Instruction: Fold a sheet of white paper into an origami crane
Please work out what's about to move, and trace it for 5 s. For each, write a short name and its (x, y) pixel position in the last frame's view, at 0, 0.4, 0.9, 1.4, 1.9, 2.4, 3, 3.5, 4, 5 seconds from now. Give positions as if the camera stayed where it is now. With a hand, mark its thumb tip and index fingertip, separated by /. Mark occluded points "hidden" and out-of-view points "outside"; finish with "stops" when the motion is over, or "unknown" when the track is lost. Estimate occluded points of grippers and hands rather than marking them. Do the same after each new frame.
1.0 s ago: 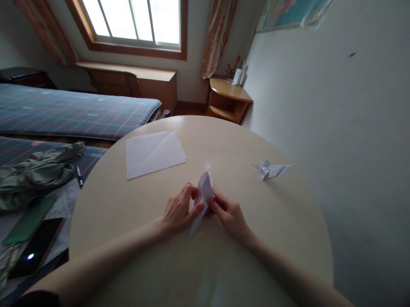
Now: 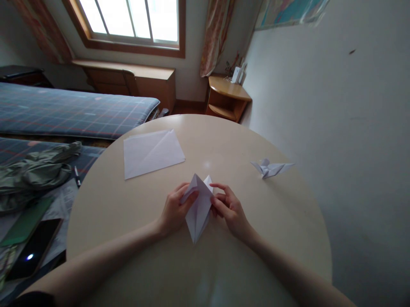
partly folded white paper: (199, 205) (201, 205) (206, 202) (206, 208) (209, 202) (209, 198) (205, 197) (209, 197) (205, 194) (207, 193)
left hand: (197, 192)/(200, 194) (198, 193)/(202, 191) (195, 194)/(202, 180) (208, 204)/(204, 188) (205, 201)/(204, 186) (211, 212)/(197, 211) (209, 211)/(194, 209) (202, 209)/(196, 203) (203, 203)/(204, 187) (205, 204)/(206, 189)
right hand: (212, 198)/(210, 187) (213, 197)/(208, 187) (212, 194)/(206, 196) (209, 198)/(202, 197) (213, 194)/(207, 193) (213, 194)/(209, 195) (205, 203)/(206, 203) (214, 202)/(213, 179) (225, 200)/(213, 190) (216, 204)/(210, 186)

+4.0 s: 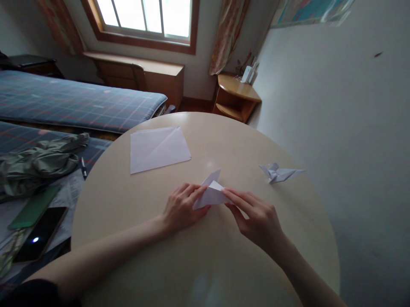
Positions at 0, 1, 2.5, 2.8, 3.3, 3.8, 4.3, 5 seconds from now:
partly folded white paper: (211, 194) (212, 194) (216, 206) (216, 207) (213, 201) (216, 201) (214, 195) (215, 193)
left hand: (207, 204)/(209, 188) (210, 204)/(211, 189) (212, 214)/(221, 197) (211, 213)/(220, 198) (214, 216)/(214, 190) (209, 216)/(218, 193) (209, 211)/(219, 195) (209, 209)/(220, 196)
right hand: (231, 203)/(220, 191) (220, 205)/(215, 187) (233, 199)/(222, 192) (232, 199)/(222, 192) (224, 208)/(214, 187) (219, 212)/(216, 187) (223, 204)/(214, 192) (220, 206)/(213, 194)

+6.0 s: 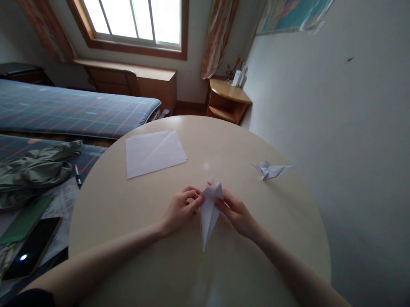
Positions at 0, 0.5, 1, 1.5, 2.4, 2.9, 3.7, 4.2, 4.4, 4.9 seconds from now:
partly folded white paper: (209, 210) (208, 204) (209, 205) (210, 205) (208, 189) (210, 189) (207, 194) stops
left hand: (206, 196)/(202, 207) (205, 197)/(205, 189) (206, 198)/(208, 191) (198, 194)/(204, 191) (202, 195)/(194, 175) (206, 201)/(203, 208) (201, 199)/(209, 193) (207, 205)/(208, 192) (210, 207)/(208, 192) (210, 221)/(209, 192)
right hand: (215, 201)/(207, 185) (216, 197)/(207, 192) (214, 199)/(207, 196) (220, 199)/(213, 190) (211, 199)/(210, 201) (212, 199)/(210, 199) (213, 197)/(204, 186) (219, 204)/(207, 191) stops

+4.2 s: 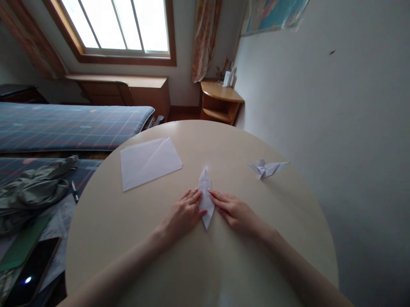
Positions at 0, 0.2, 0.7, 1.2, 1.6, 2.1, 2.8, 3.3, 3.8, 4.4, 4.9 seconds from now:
partly folded white paper: (206, 199) (206, 199) (207, 199) (206, 203) (207, 204) (208, 206) (206, 209) (207, 209) (207, 208) (207, 208) (204, 210)
left hand: (206, 210)/(206, 197) (210, 212)/(207, 197) (211, 227)/(208, 196) (206, 224)/(206, 200) (200, 218)/(204, 203) (200, 215)/(205, 205) (200, 217)/(205, 207) (200, 216)/(205, 208) (199, 210)/(204, 203) (199, 207)/(204, 203) (199, 201)/(198, 201)
right hand: (218, 208)/(205, 196) (222, 205)/(206, 195) (221, 205)/(207, 195) (217, 212)/(206, 199) (217, 218)/(207, 198) (216, 222)/(207, 198) (214, 215)/(207, 203) (215, 219)/(206, 204) (217, 208)/(208, 199) (218, 207)/(206, 201) (216, 201)/(212, 204)

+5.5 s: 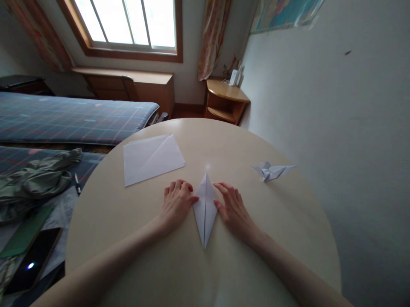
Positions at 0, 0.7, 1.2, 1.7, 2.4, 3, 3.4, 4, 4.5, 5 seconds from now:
partly folded white paper: (206, 207) (204, 196) (207, 196) (207, 195) (206, 200) stops
left hand: (195, 197)/(192, 191) (210, 221)/(210, 215) (194, 208)/(206, 206) (201, 209)/(205, 204) (198, 210)/(202, 209) (203, 209)/(204, 213) (203, 207)/(203, 211) (203, 205)/(201, 207) (203, 203)/(201, 206) (203, 200)/(201, 202)
right hand: (218, 201)/(212, 185) (213, 208)/(203, 195) (216, 210)/(207, 196) (214, 209)/(206, 199) (214, 215)/(207, 212) (211, 204)/(209, 211) (208, 209)/(209, 210) (210, 204)/(212, 208) stops

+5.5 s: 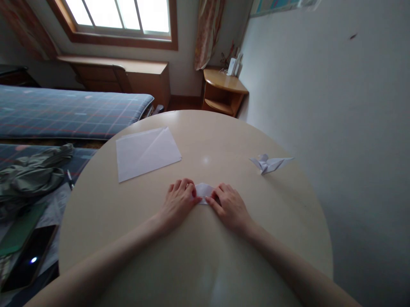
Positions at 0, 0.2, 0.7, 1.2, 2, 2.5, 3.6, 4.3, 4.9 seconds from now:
left hand: (201, 198)/(195, 195) (199, 199)/(195, 194) (191, 198)/(193, 197) (197, 204)/(205, 199) (194, 205)/(203, 196) (195, 205)/(200, 192) (197, 205)/(203, 201) (199, 208)/(201, 206) (202, 205)/(205, 208)
right hand: (208, 197)/(212, 200) (208, 198)/(212, 199) (214, 202)/(217, 199) (218, 197)/(218, 201) (217, 197)/(206, 190) (215, 210)/(204, 204) (213, 206)/(205, 202) (210, 210)/(204, 208) (209, 203)/(212, 206)

